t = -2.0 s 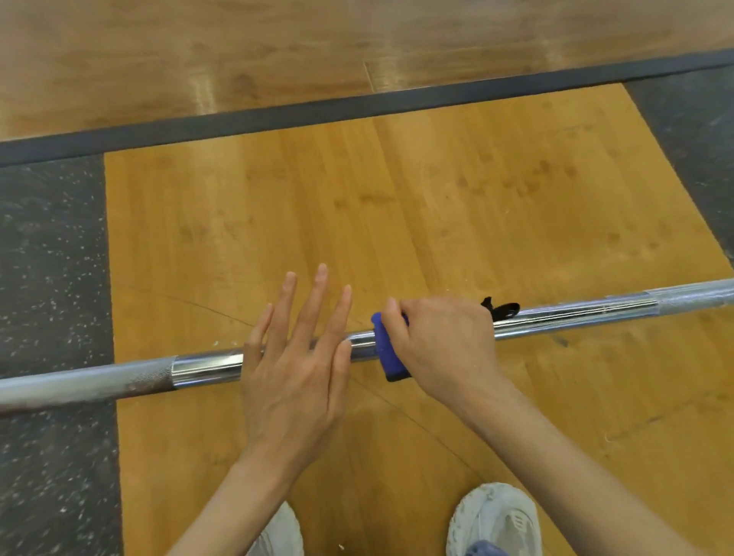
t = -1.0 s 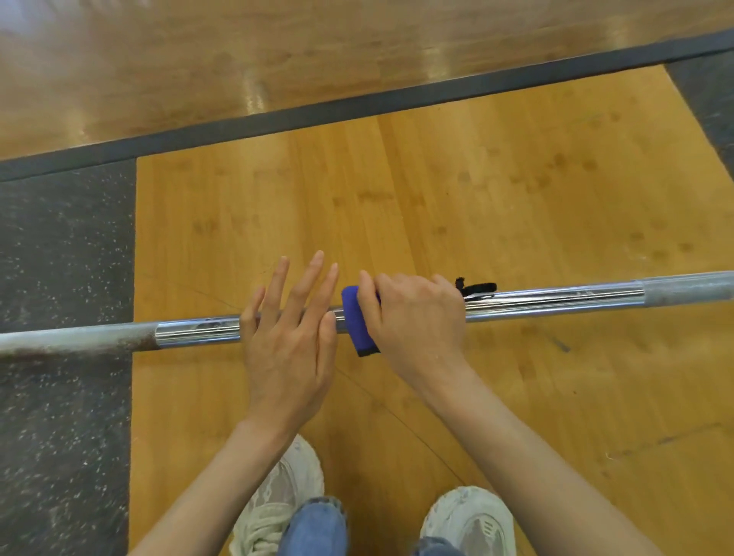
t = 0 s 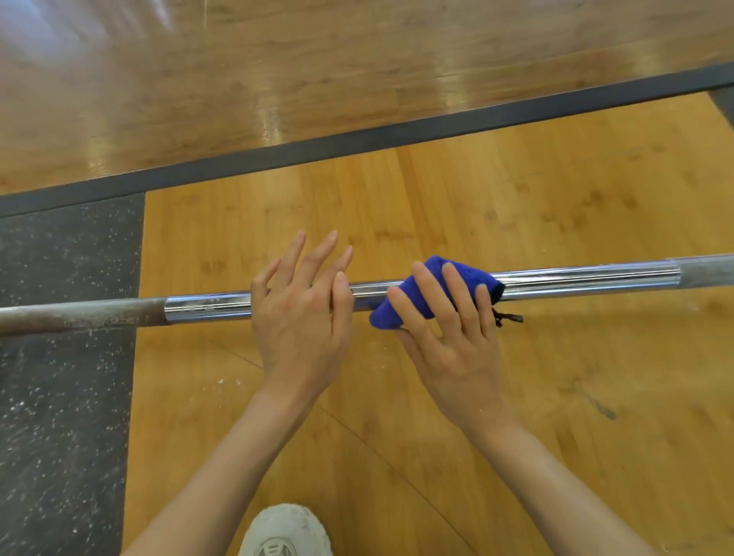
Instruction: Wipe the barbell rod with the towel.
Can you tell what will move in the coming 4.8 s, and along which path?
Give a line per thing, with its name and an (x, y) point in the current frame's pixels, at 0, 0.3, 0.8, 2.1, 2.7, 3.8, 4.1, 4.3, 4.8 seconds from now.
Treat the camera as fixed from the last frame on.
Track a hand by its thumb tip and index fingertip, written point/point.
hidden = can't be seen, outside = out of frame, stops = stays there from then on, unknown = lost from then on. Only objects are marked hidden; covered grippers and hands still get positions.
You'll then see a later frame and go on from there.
blue towel: (436, 292) (422, 277) (442, 260) (572, 289) (524, 322) (551, 418) (561, 432) (533, 439) (529, 402)
steel barbell with black plates: (422, 292) (418, 275) (409, 262) (404, 295) (404, 329) (413, 415) (422, 436) (420, 446) (416, 425)
left hand: (332, 268)/(344, 247) (332, 250)/(345, 235) (374, 249)/(374, 207) (399, 297)/(391, 246) (402, 298)/(400, 265) (431, 368)/(423, 315) (429, 392)/(424, 333) (428, 401)/(428, 338) (428, 378)/(428, 325)
right hand: (399, 315)/(399, 276) (398, 266)/(398, 245) (411, 242)/(421, 233) (544, 276)/(529, 258) (473, 292)/(484, 316) (512, 419)/(506, 369) (527, 381)/(539, 426) (503, 374)/(498, 421) (502, 334)/(511, 381)

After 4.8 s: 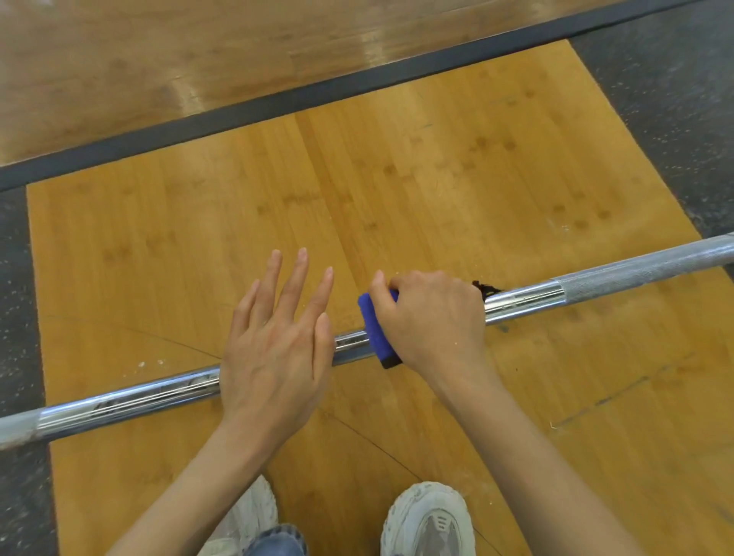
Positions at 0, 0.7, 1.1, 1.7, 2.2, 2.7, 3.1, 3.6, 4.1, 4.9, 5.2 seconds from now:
blue towel: (413, 319) (410, 293) (424, 280) (506, 261) (450, 270) (505, 249) (506, 247) (512, 225) (451, 190) (447, 143) (435, 143)
steel barbell with black plates: (315, 355) (317, 312) (304, 311) (284, 312) (270, 315) (303, 307) (315, 301) (322, 273) (285, 228) (282, 167) (276, 164)
left hand: (318, 311)/(320, 268) (322, 278)/(322, 232) (357, 288)/(361, 245) (360, 286)/(372, 245) (361, 286)/(374, 247) (357, 282)/(365, 243) (396, 294)/(393, 243) (384, 259)/(385, 216) (369, 196)/(367, 179) (358, 130)/(352, 113) (355, 128)/(351, 116)
right hand: (382, 264)/(399, 306) (360, 269)/(380, 274) (389, 266)/(394, 259) (476, 245)/(468, 234) (407, 252)/(418, 279) (478, 251)/(468, 228) (468, 262)/(460, 231) (463, 241)/(469, 207) (406, 209)/(409, 172) (405, 150)/(416, 123) (387, 95)/(422, 136)

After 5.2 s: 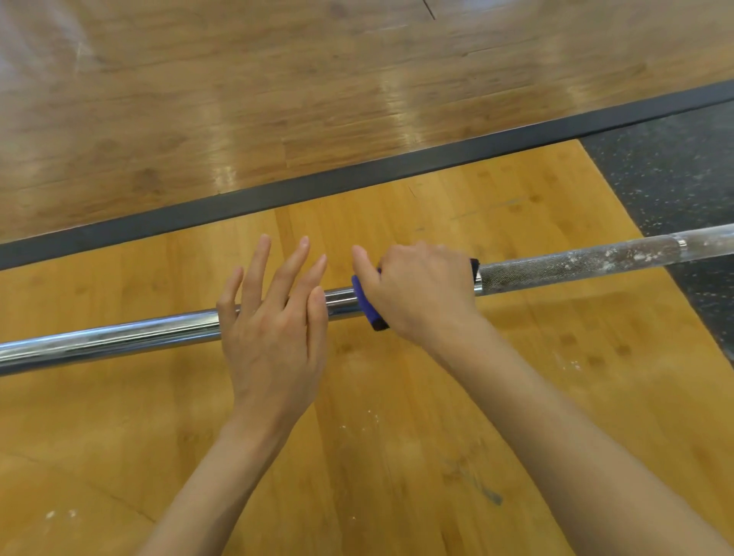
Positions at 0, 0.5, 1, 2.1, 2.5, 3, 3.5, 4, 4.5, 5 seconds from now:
blue towel: (411, 291) (393, 312) (504, 306) (532, 305) (579, 306) (540, 305) (524, 319) (541, 314) (545, 331) (560, 353)
steel barbell with black plates: (206, 326) (204, 346) (245, 347) (256, 357) (247, 369) (257, 363) (270, 359) (269, 358) (268, 373) (277, 398)
left hand: (310, 282)/(314, 254) (313, 302)/(320, 271) (372, 318)/(370, 272) (402, 327)/(407, 283) (415, 336)/(405, 288) (439, 302)/(427, 263) (436, 304)/(427, 268) (433, 304)/(424, 271) (438, 318)/(425, 280) (447, 336)/(431, 285)
right hand: (356, 233)/(396, 282) (348, 264)/(379, 307) (476, 264)/(473, 298) (492, 278)/(479, 295) (524, 283)/(530, 265) (487, 284)/(500, 305) (495, 262)/(525, 298) (505, 273)/(536, 316) (516, 281)/(543, 329) (532, 307)/(548, 350)

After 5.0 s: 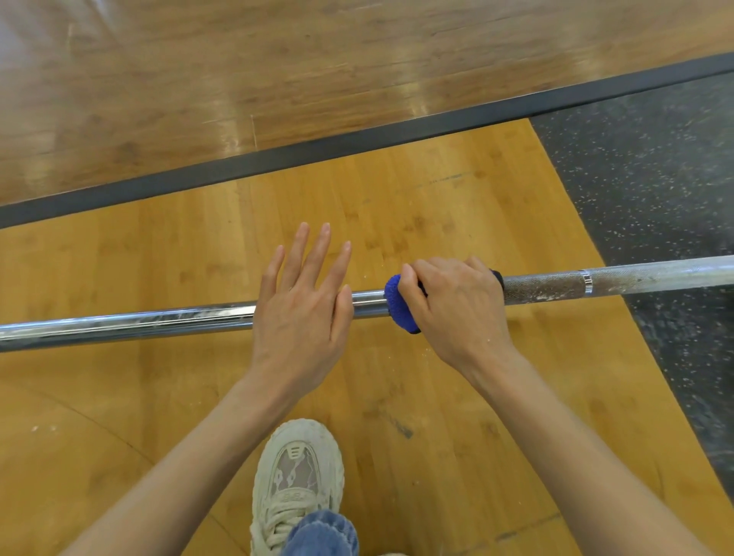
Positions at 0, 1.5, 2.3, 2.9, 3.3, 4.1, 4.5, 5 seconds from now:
blue towel: (436, 298) (449, 376) (449, 353) (425, 285) (430, 269) (448, 255) (440, 260) (434, 298)
steel barbell with black plates: (189, 321) (162, 406) (183, 378) (190, 308) (192, 273) (196, 269) (196, 287) (194, 319)
left hand: (342, 281)/(340, 241) (353, 364)/(362, 315) (351, 333)/(358, 297) (349, 267)/(358, 267) (349, 268)/(352, 224) (352, 252)/(357, 226) (353, 272)/(358, 238) (356, 295)/(357, 255)
right hand: (415, 258)/(429, 296) (430, 329)/(427, 368) (409, 353)/(410, 314) (386, 298)/(388, 259) (406, 230)/(405, 248) (415, 233)/(422, 262) (403, 269)/(405, 280) (404, 283)/(405, 288)

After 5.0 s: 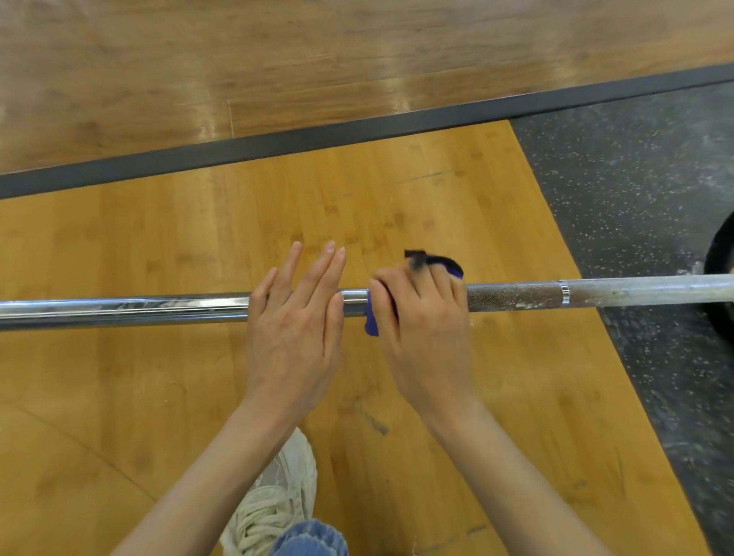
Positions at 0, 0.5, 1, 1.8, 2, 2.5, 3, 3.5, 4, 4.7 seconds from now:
blue towel: (413, 293) (404, 341) (407, 317) (493, 315) (494, 312) (472, 313) (553, 315) (589, 359) (539, 370) (508, 310)
steel barbell with black plates: (155, 311) (146, 325) (149, 331) (178, 328) (181, 327) (203, 327) (195, 330) stops
left hand: (333, 289)/(335, 248) (340, 284)/(339, 267) (338, 290)/(340, 273) (339, 287)/(337, 272) (340, 287)/(336, 268) (398, 305)/(395, 276) (503, 339)/(502, 341) (510, 350)/(529, 311) (491, 344)/(526, 325) (429, 299)/(437, 267)
right hand: (383, 278)/(383, 283) (378, 254)/(391, 290) (367, 266)/(393, 300) (476, 281)/(480, 292) (484, 262)/(492, 265) (455, 286)/(472, 255) (563, 305)/(581, 285) (668, 331)/(598, 307) (588, 359)/(560, 324) (511, 288)/(534, 256)

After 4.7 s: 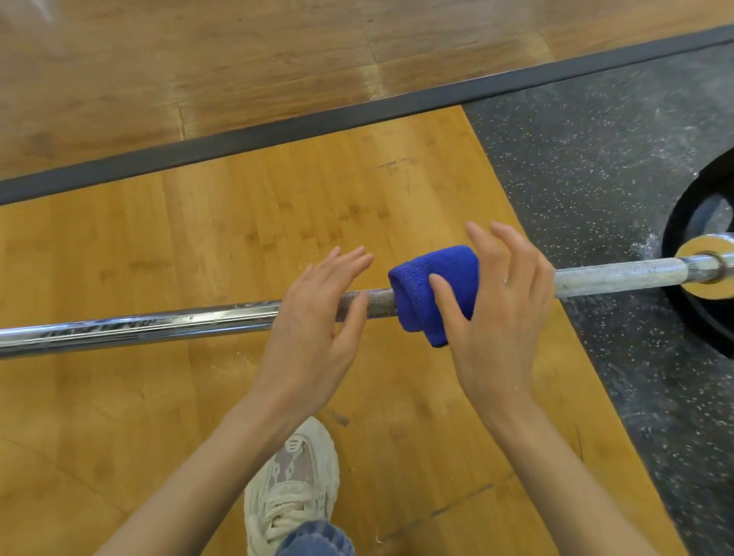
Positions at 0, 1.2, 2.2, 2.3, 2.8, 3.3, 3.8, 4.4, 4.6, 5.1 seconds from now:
blue towel: (442, 292) (448, 311) (474, 344) (445, 344) (461, 308) (408, 260) (455, 221) (460, 199) (431, 184) (417, 179)
steel barbell with black plates: (101, 332) (111, 355) (115, 382) (113, 380) (116, 342) (129, 283) (157, 240) (167, 213) (163, 203) (168, 185)
left hand: (360, 287)/(370, 255) (360, 311)/(363, 298) (364, 350)/(364, 301) (363, 347)/(364, 300) (365, 307)/(363, 273) (358, 253)/(356, 238) (351, 209)/(350, 223) (344, 176)/(348, 207) (344, 167)/(336, 207) (345, 155)/(344, 178)
right hand: (442, 271)/(464, 237) (419, 283)/(422, 301) (422, 299)/(428, 340) (394, 302)/(405, 339) (437, 296)/(442, 276) (381, 261)/(387, 234) (428, 220)/(436, 194) (441, 169)/(434, 183) (410, 191)/(410, 161) (395, 157)/(399, 177)

